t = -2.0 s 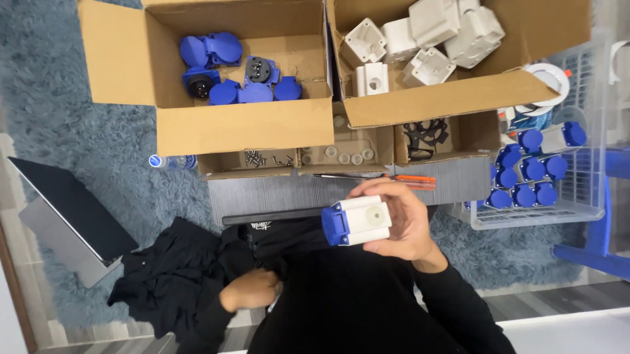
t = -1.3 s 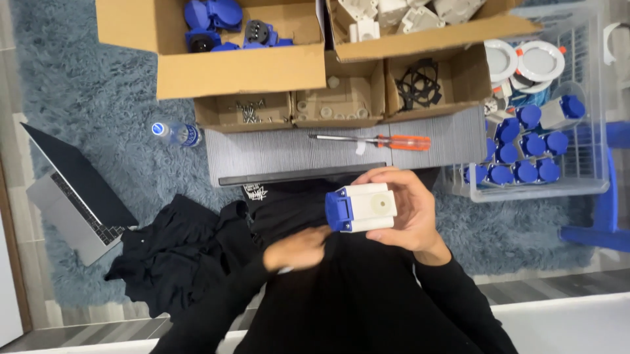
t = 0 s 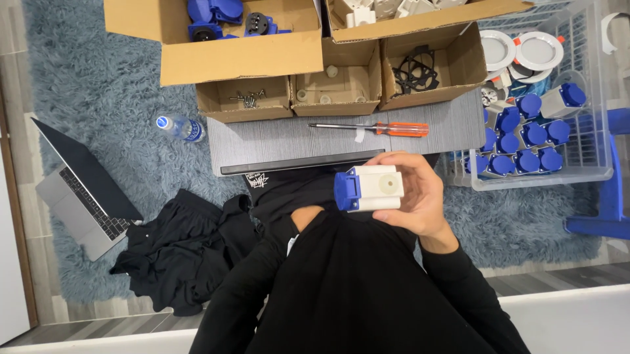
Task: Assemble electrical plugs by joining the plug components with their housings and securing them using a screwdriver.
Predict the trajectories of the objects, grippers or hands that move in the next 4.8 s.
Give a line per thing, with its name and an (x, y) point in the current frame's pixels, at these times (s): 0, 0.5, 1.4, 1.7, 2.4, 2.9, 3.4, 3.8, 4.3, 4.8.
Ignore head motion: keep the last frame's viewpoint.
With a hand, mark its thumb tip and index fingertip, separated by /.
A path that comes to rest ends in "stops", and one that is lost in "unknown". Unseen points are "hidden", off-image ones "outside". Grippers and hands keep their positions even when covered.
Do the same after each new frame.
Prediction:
assembled white socket with blue cap: (368, 189) (373, 181) (345, 172) (361, 158) (374, 158) (381, 159) (347, 179) (345, 174) (339, 176) (336, 178)
left hand: (312, 209)/(313, 215) (332, 207)/(331, 204) (358, 202)/(340, 143) (327, 224)/(319, 202) (214, 179)/(216, 182) (261, 210)/(255, 203) (344, 201)/(338, 149) (342, 205)/(342, 153) (343, 206)/(329, 147) (344, 206)/(326, 140)
right hand: (373, 215)/(387, 161) (375, 207)/(394, 156) (363, 175)/(349, 138) (370, 173)/(378, 127) (381, 180)/(397, 127) (387, 183)/(404, 123) (358, 197)/(355, 161) (357, 187)/(355, 138) (353, 206)/(351, 139) (347, 196)/(345, 152)

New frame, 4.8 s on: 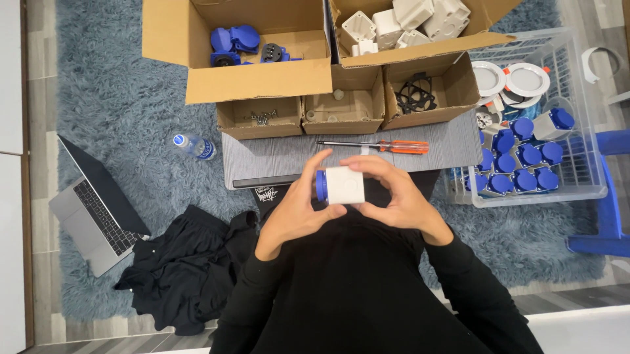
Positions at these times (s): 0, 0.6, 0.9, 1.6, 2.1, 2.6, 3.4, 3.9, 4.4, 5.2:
assembled white socket with blue cap: (341, 186) (343, 185) (339, 189) (343, 180) (348, 187) (452, 166) (510, 184) (507, 183) stops
blue socket cover with black terminal core: (245, 38) (245, 38) (245, 38) (245, 38) (245, 38) (245, 38) (245, 38) (245, 38) (249, 44) (255, 21)
left hand: (349, 211)/(331, 152) (345, 209)/(342, 162) (346, 206)/(336, 154) (352, 209)/(333, 156) (352, 212)/(348, 165) (336, 181)/(329, 161) (327, 185)/(320, 164) (249, 50)/(239, 34) (246, 51)/(239, 28) (265, 35)/(233, 28)
right hand: (351, 203)/(349, 161) (356, 200)/(352, 150) (351, 206)/(345, 175) (352, 199)/(351, 153) (362, 209)/(361, 159) (445, 184)/(477, 153) (519, 179)/(538, 165) (502, 147)/(511, 140) (485, 124)/(489, 118) (415, 89)/(411, 84)

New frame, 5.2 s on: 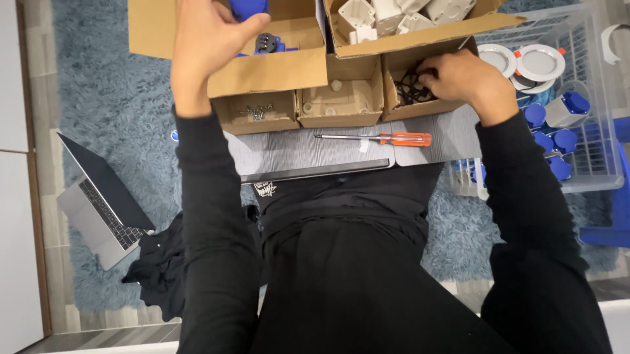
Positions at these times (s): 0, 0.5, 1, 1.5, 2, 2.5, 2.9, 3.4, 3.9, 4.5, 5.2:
blue socket cover with black terminal core: (250, 8) (303, 142) (318, 153) (330, 150) (337, 148) stops
black rubber gasket: hidden (417, 83) (447, 89) (372, 137) (341, 146) (337, 147) stops
left hand: (261, 23)/(227, 16) (313, 150)/(310, 126) (326, 170)/(320, 158) (337, 162)/(333, 155) (337, 164)/(325, 148) (326, 156)/(329, 157) (323, 157)/(329, 158) (324, 157)/(330, 159) (327, 158)/(331, 157) (326, 160)/(328, 160) (334, 167)/(323, 152)
right hand: (422, 76)/(418, 70) (416, 78)/(422, 74) (451, 98)/(451, 90) (387, 141)/(396, 118) (353, 150)/(358, 132) (348, 147)/(355, 136) (343, 157)/(344, 146) (345, 155)/(344, 151) (344, 156)/(345, 154) (345, 158)/(346, 157) (350, 159)/(347, 157)

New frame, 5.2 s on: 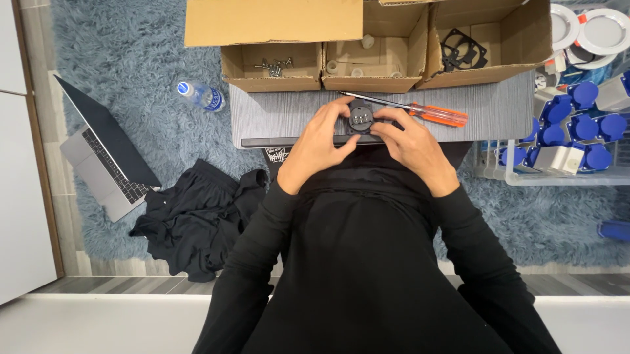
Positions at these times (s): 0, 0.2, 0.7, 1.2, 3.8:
blue socket cover with black terminal core: (360, 118) (360, 117) (359, 117) (359, 123) (323, 116)
black rubber gasket: (360, 116) (360, 115) (359, 116) (359, 123) (324, 117)
left hand: (358, 138)/(348, 120) (359, 135)/(346, 114) (360, 134)/(346, 116) (359, 137)/(350, 121) (318, 123)/(315, 90)
right hand: (376, 130)/(373, 128) (376, 129)/(373, 128) (374, 129)/(371, 127) (375, 114)/(373, 109) outside

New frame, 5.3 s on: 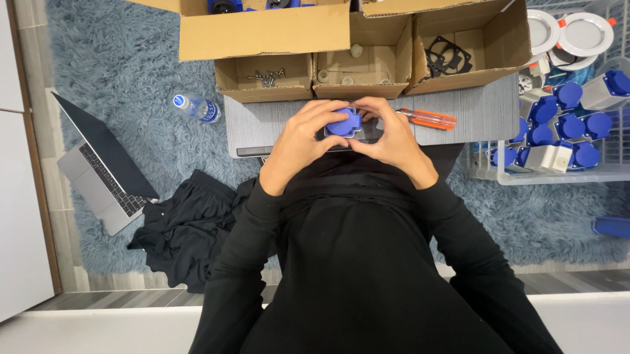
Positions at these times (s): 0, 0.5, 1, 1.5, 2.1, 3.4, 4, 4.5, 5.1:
blue socket cover with black terminal core: (344, 122) (340, 121) (336, 123) (339, 120) (341, 120) (358, 144) (374, 165) (353, 134) (345, 123)
white plastic socket housing: (346, 133) (342, 131) (337, 133) (338, 129) (340, 129) (362, 125) (373, 142) (359, 123) (344, 132)
small white round grommet: (356, 51) (356, 51) hidden hidden (382, 116) hidden hidden hidden hidden
orange-handled screwdriver: (408, 115) (408, 115) (408, 115) (408, 115) (408, 115) (408, 115) (408, 115) (403, 117) (445, 109)
left hand: (352, 143)/(348, 117) (349, 132)/(345, 120) (349, 135)/(342, 123) (351, 139)/(345, 118) (350, 137)/(343, 103) (356, 145)/(366, 136) (373, 159)/(392, 170) (363, 144)/(359, 117) (357, 139)/(347, 108)
right hand: (349, 141)/(357, 103) (346, 141)/(350, 101) (345, 65)/(362, 69) (372, 55)/(369, 59) (383, 122)/(381, 106) (379, 126)/(376, 130) (394, 116)/(374, 141) (418, 133)/(428, 108) (488, 110)/(512, 101)

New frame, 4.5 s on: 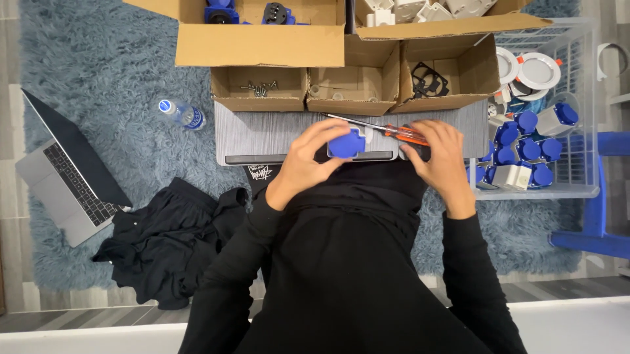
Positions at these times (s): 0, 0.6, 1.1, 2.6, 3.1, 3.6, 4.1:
blue socket cover with black terminal core: (346, 145) (338, 134) stops
white plastic socket housing: (352, 135) (337, 143) stops
orange-handled screwdriver: (392, 132) (435, 124) (318, 82) (349, 83) (372, 79) (391, 85) (426, 91)
small metal screw: hidden hidden hidden (268, 83) (269, 79) (277, 94) (303, 117)
left hand: (353, 155)/(352, 129) (347, 150)/(339, 120) (348, 150)/(342, 119) (270, 86)/(268, 80) (263, 86)/(265, 82) (276, 101)/(271, 96) (299, 122)/(299, 125)
right hand: (403, 147)/(412, 125) (469, 128)/(489, 121) (344, 86)/(348, 65) (392, 78)/(402, 62) (419, 74)/(436, 59) (440, 78)/(456, 58) (461, 81)/(496, 42)

